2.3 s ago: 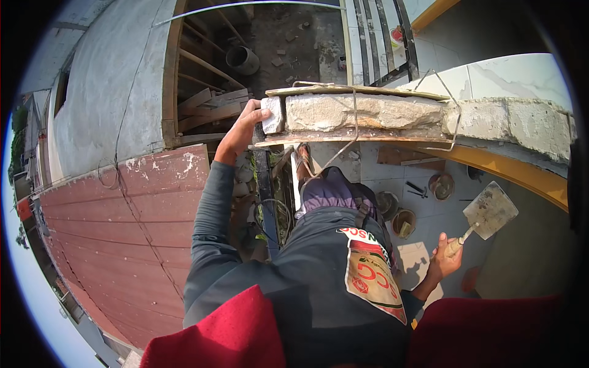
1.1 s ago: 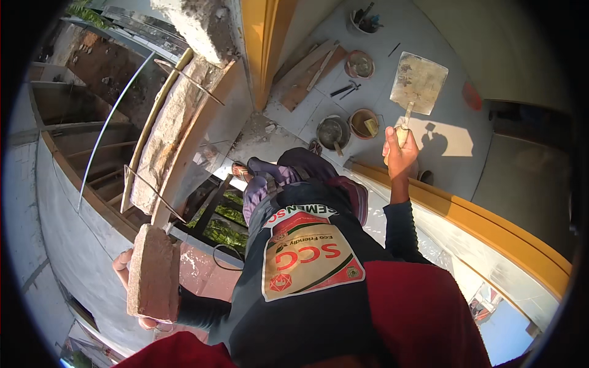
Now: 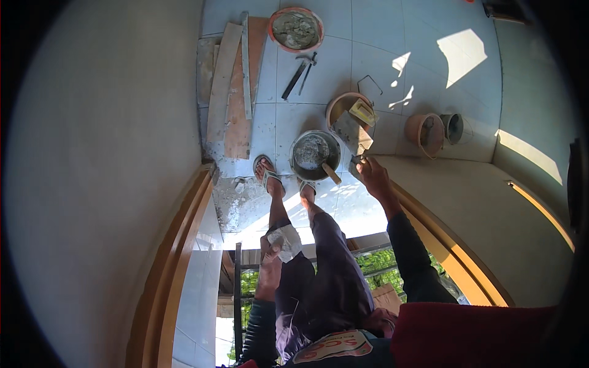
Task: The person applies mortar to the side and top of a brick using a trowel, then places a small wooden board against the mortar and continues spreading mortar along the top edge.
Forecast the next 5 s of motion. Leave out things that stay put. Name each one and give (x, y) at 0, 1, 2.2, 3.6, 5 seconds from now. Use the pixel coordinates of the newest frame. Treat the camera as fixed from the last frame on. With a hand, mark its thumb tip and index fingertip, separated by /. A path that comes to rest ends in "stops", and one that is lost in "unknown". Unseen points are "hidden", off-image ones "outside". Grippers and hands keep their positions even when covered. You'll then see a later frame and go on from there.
small whitish brick piece: (284, 243) (302, 209) (318, 171) (322, 181) (313, 168)
square-bladed trowel: (354, 140) (351, 129) (361, 127) stops
yellow sponge: hidden hidden hidden (326, 46) (337, 79)
left hand: (276, 246)/(275, 231) (287, 211)/(293, 200) (310, 165)/(314, 166) (322, 178)/(310, 175) (314, 161)/(303, 166)
right hand: (359, 163)/(363, 160) (345, 152)/(349, 149) (340, 126)/(345, 124) (325, 53)/(327, 50) (334, 76)/(337, 76)

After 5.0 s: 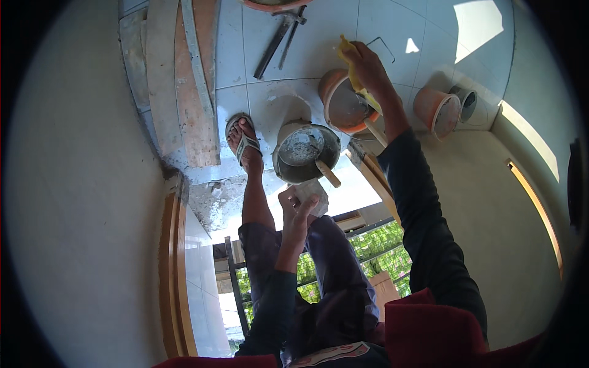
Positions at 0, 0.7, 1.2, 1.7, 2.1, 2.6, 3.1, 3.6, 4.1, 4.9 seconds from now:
small whitish brick piece: (311, 198) (297, 200) (301, 202) (302, 202) (301, 202) (299, 203) (301, 203) stops
rounded bricklaying trowel: (320, 166) (319, 163) (319, 158) (330, 170) (324, 160) (320, 156) (317, 165) (323, 153) (307, 171) (330, 165)
yellow sponge: (356, 72) (355, 107) stops
left hand: (314, 195)/(296, 187) (288, 201)/(288, 191) (292, 203)/(293, 193) (297, 202)/(294, 195) (297, 202)/(292, 195) (294, 203)/(289, 196) (298, 202)/(292, 196) (301, 202)/(294, 195) (300, 202)/(292, 196) (298, 200)/(289, 195)
right hand: (343, 51)/(345, 48) (315, 170)/(320, 166) (314, 178)/(319, 168) (324, 192)/(329, 185) (321, 184)/(325, 177) (317, 182)/(322, 182) (315, 184)/(322, 178) (313, 169)/(316, 166) (305, 165)/(301, 175) (327, 195)/(332, 190)

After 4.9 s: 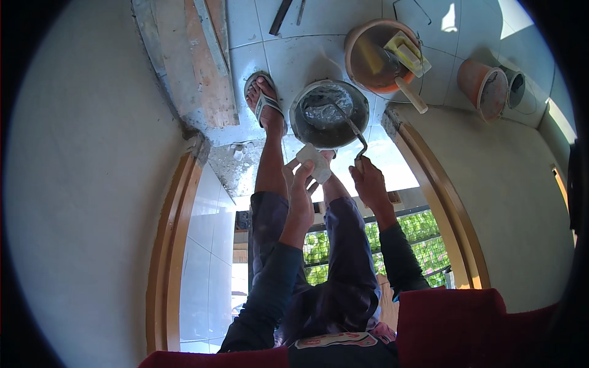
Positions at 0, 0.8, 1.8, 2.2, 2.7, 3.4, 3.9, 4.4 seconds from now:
small whitish brick piece: (314, 163) (318, 164) (316, 163) (317, 158) (314, 155) (302, 144) (296, 137) (299, 135)
rounded bricklaying trowel: (352, 129) (344, 129) (380, 79) (389, 80) (388, 86) outside outside outside
left hand: (306, 162)/(301, 159) (307, 164)/(303, 160) (311, 162)/(306, 157) (311, 158)/(307, 155) (308, 153)/(304, 152) (292, 141)/(295, 140) (288, 134)/(296, 133) (285, 133)/(298, 129)
right hand: (350, 164)/(356, 159) (342, 157)/(348, 156) (371, 76)/(369, 83) (383, 92)/(382, 101) (388, 104)/(388, 111) outside outside outside

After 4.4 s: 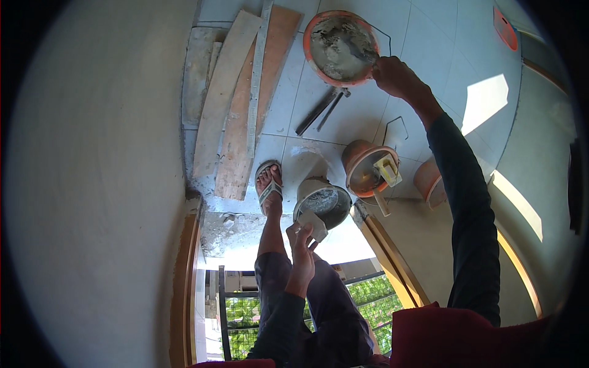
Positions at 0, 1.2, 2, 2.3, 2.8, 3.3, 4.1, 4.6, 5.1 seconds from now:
small whitish brick piece: (310, 227) hidden (361, 165) (370, 167) (364, 166) (370, 169) (381, 176) (394, 188) (384, 188)
rounded bricklaying trowel: (363, 52) hidden (362, 90) (357, 77) (364, 87) (369, 95) (358, 81) (358, 78) (348, 69)
left hand: (306, 226)/(305, 221) (368, 180)/(377, 166) (357, 173)/(366, 163) (370, 188)/(375, 167) (366, 175)/(366, 165) (365, 173)/(367, 165) (383, 193)/(377, 159) (398, 200)/(384, 168) (385, 213)/(381, 171)
right hand: (371, 71)/(374, 73) (350, 73)/(354, 81) (352, 78)/(351, 81) (353, 78)/(354, 86) (358, 78)/(358, 77) (357, 78)/(356, 83) (355, 75)/(355, 78) (358, 73)/(361, 76) (355, 69)/(356, 81)

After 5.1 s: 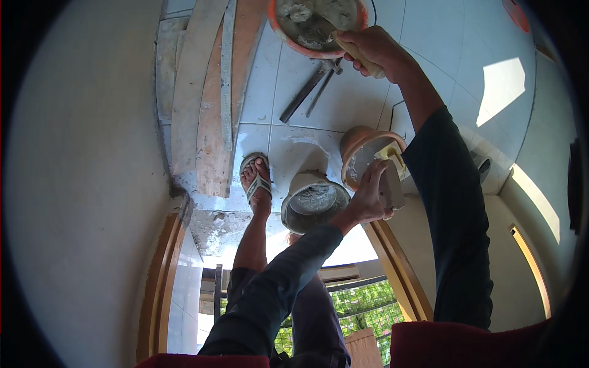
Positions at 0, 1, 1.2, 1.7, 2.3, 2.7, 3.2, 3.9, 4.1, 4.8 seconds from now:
small whitish brick piece: (391, 184) (386, 205) (361, 216) (319, 255) outside outside outside outside outside outside
rounded bricklaying trowel: (329, 35) (358, 48) (372, 104) (372, 295) outside outside outside outside outside outside
left hand: (392, 214)/(386, 162) (381, 231)/(386, 177) (357, 245)/(353, 186) (284, 276)/(314, 236) outside outside outside outside outside outside
right hand: (338, 33)/(343, 49) (375, 75)/(370, 87) (392, 155)/(382, 143) (381, 329)/(382, 315) outside outside unknown

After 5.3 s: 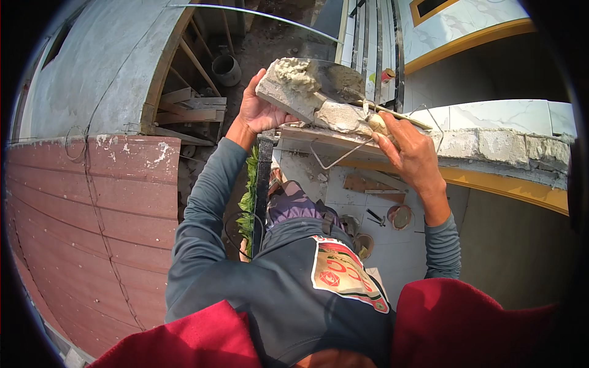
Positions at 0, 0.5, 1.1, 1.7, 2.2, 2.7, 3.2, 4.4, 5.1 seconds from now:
small whitish brick piece: (288, 93) (282, 96) (278, 94) (291, 69) (282, 74) (275, 79) (262, 105) (280, 112) (289, 112)
rounded bricklaying trowel: (348, 88) (336, 89) (348, 89) (346, 95) (351, 114) (362, 109) (374, 118) (367, 127) (358, 128)
left hand: (258, 69)/(298, 72) (250, 74)/(290, 74) (242, 76)/(285, 75) (244, 53)/(304, 46) unknown
right hand: (377, 138)/(382, 114) (368, 137)/(371, 113) (375, 143)/(383, 121) (341, 146)/(357, 131) (348, 159)/(366, 143) (358, 173)/(374, 148) (366, 184)/(381, 161) (364, 189)/(378, 165) (368, 186)/(378, 161)

